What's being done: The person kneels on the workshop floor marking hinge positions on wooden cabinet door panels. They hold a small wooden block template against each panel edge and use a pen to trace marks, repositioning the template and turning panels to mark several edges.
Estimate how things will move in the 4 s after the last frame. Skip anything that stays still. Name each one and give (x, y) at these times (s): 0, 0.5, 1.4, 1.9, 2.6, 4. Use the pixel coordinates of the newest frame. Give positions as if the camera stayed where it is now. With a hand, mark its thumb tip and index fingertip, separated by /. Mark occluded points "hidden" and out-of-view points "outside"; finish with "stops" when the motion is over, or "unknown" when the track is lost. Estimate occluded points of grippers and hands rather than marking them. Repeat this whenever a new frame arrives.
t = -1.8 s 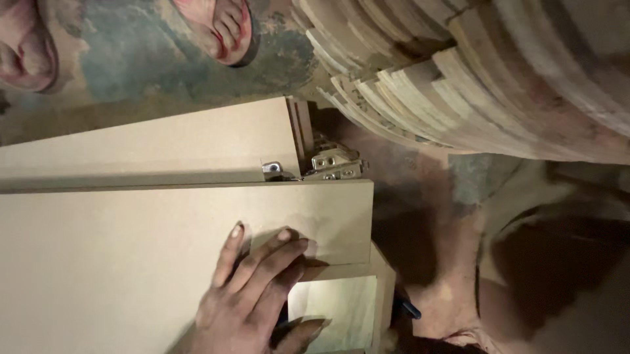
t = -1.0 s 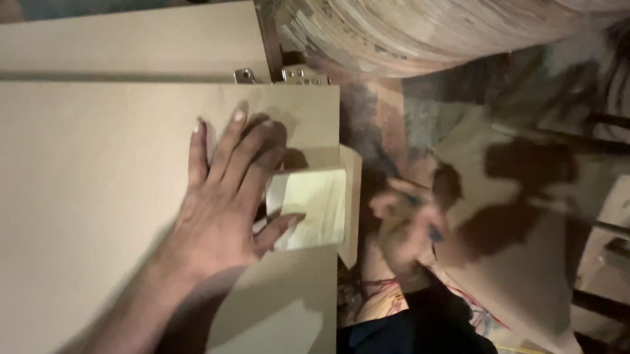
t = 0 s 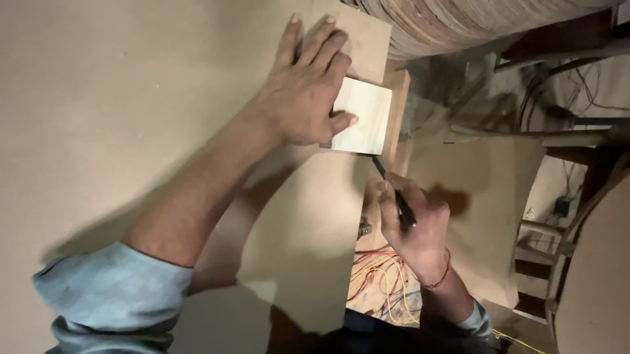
small wooden block template: (361, 116) (365, 119) (436, 250) (536, 345) outside (40, 329)
dark pen: (395, 193) (422, 223) hidden hidden outside (63, 315)
plain hinged cabinet door panel: (167, 157) (167, 157) (178, 196) (237, 192) (130, 249) (130, 249)
left hand: (349, 121)/(340, 59) (351, 123)/(341, 59) outside/(263, 341) outside outside (5, 333)/outside
right hand: (386, 189)/(390, 177) (408, 206)/(404, 197) (441, 270)/(437, 251) outside outside (86, 353)/(27, 338)

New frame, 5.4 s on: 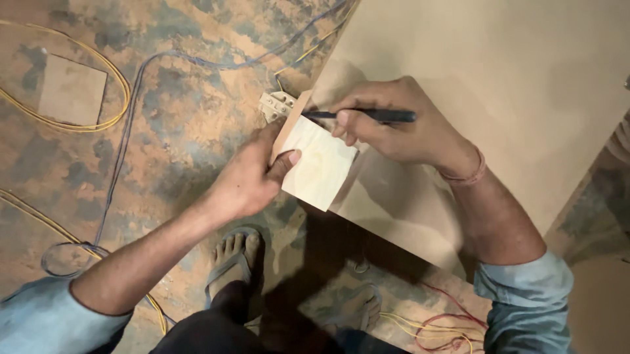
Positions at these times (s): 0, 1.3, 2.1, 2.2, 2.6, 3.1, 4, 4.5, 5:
small wooden block template: (317, 162) (366, 77) (360, 91) (360, 92) (357, 92) (356, 94) (320, 50) (111, 80) (131, 74)
dark pen: (362, 115) (407, 81) (402, 94) (401, 95) (481, 72) (411, 3) (493, 202) (443, 234) (616, 315)
left hand: (294, 153)/(289, 116) (354, 59)/(338, 42) (340, 79)/(328, 51) (339, 78)/(328, 50) (337, 79)/(333, 60) (337, 80)/(335, 50) (280, 38)/(283, 34) (74, 82)/(97, 83) (88, 69)/(115, 61)
right hand: (345, 118)/(338, 120) (354, 132)/(406, 68) (350, 137)/(398, 81) (351, 141)/(401, 79) (471, 52)/(451, 67) (383, 10)/(380, 30) (462, 215)/(467, 176) (413, 257)/(438, 218) (567, 306)/(623, 279)

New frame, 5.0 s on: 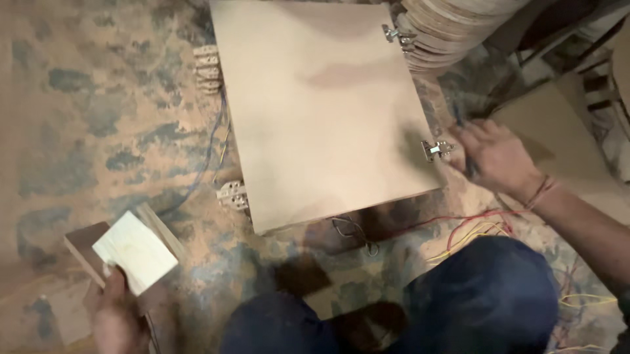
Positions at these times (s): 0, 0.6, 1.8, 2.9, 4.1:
small wooden block template: (133, 253) (249, 301) (343, 256) (205, 80) (274, 190)
dark pen: (464, 146) hidden (392, 238) (356, 198) (337, 192)
left hand: (108, 268)/(117, 255) (212, 294)/(213, 262) (332, 255)/(327, 222) (189, 63)/(185, 78) (262, 197)/(241, 199)
right hand: (447, 161)/(451, 129) (461, 215)/(463, 199) (401, 282)/(401, 246) (373, 213)/(354, 200) (348, 212)/(325, 191)

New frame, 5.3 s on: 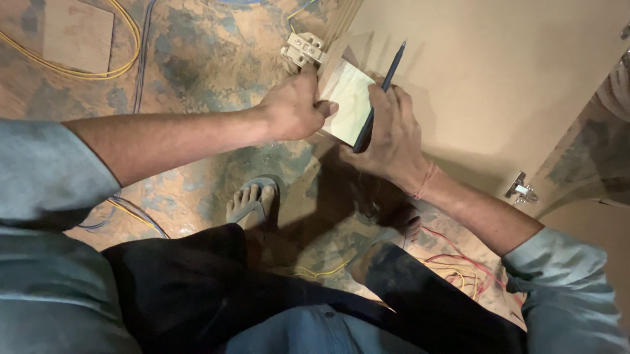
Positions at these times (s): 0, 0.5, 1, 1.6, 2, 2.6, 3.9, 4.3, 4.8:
small wooden block template: (346, 101) (352, 105) (350, 104) (349, 105) (376, 53) (382, 43) (381, 45) (380, 46) outside
dark pen: (382, 90) (421, 96) (397, 41) (454, 58) (413, 59) (417, 32) outside outside outside
left hand: (334, 105)/(313, 87) (335, 105)/(314, 78) (332, 106)/(311, 90) (329, 106)/(310, 84) (357, 41)/(341, 23) (371, 32)/(353, 6) (364, 36)/(355, 15) (363, 39)/(354, 19) outside
right hand: (345, 145)/(373, 84) (396, 125)/(409, 83) (377, 42)/(365, 48) (421, 62)/(412, 66) (378, 99)/(403, 37) (372, 86)/(411, 19) outside outside/(422, 2) outside/(603, 52)

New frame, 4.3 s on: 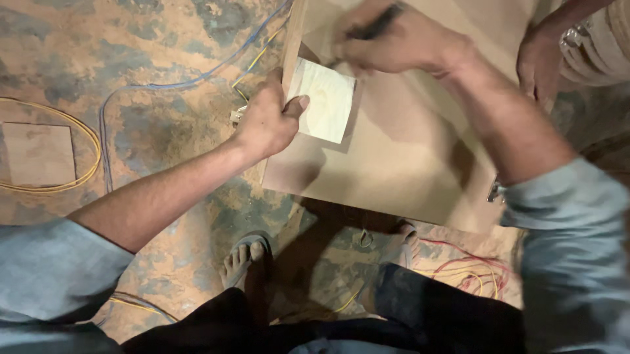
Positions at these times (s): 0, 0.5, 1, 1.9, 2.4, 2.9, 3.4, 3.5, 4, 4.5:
small wooden block template: (322, 100) (307, 56) (295, 54) (274, 51) (317, 77) (312, 88) (320, 92) (319, 92) (312, 101) (307, 110)
dark pen: (366, 31) (560, 120) outside outside (458, 155) (432, 162) (431, 159) (432, 159) (437, 167) (436, 165)
left hand: (302, 99)/(290, 81) (271, 43)/(259, 24) unknown
right hand: (343, 50)/(345, 61) (544, 108)/(519, 92) outside outside (440, 165)/(454, 134) (417, 169)/(428, 141) (417, 165)/(426, 138) (416, 165)/(427, 137) (418, 172)/(431, 141) (419, 174)/(431, 143)

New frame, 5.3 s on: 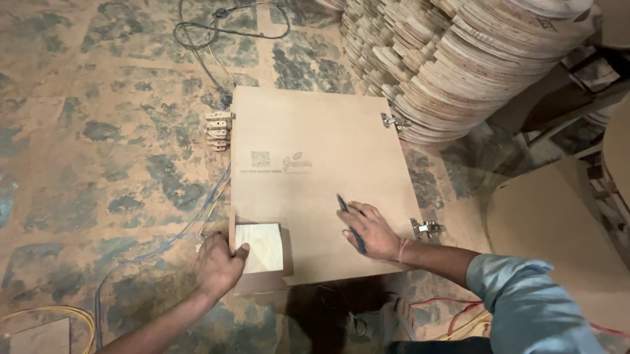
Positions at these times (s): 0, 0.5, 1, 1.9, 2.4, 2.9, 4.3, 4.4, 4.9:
small wooden block template: (258, 248) (258, 247) (259, 252) (254, 259) (251, 263) stops
dark pen: (351, 223) (351, 223) (350, 223) (265, 246) (261, 250) (259, 250) (256, 252) stops
right hand: (343, 233)/(337, 209) (343, 232)/(338, 210) (343, 232)/(338, 211) (262, 288)/(249, 232) (265, 289)/(245, 238) (266, 293)/(245, 239) (257, 292)/(241, 241) (260, 291)/(242, 241) (254, 293)/(237, 245)

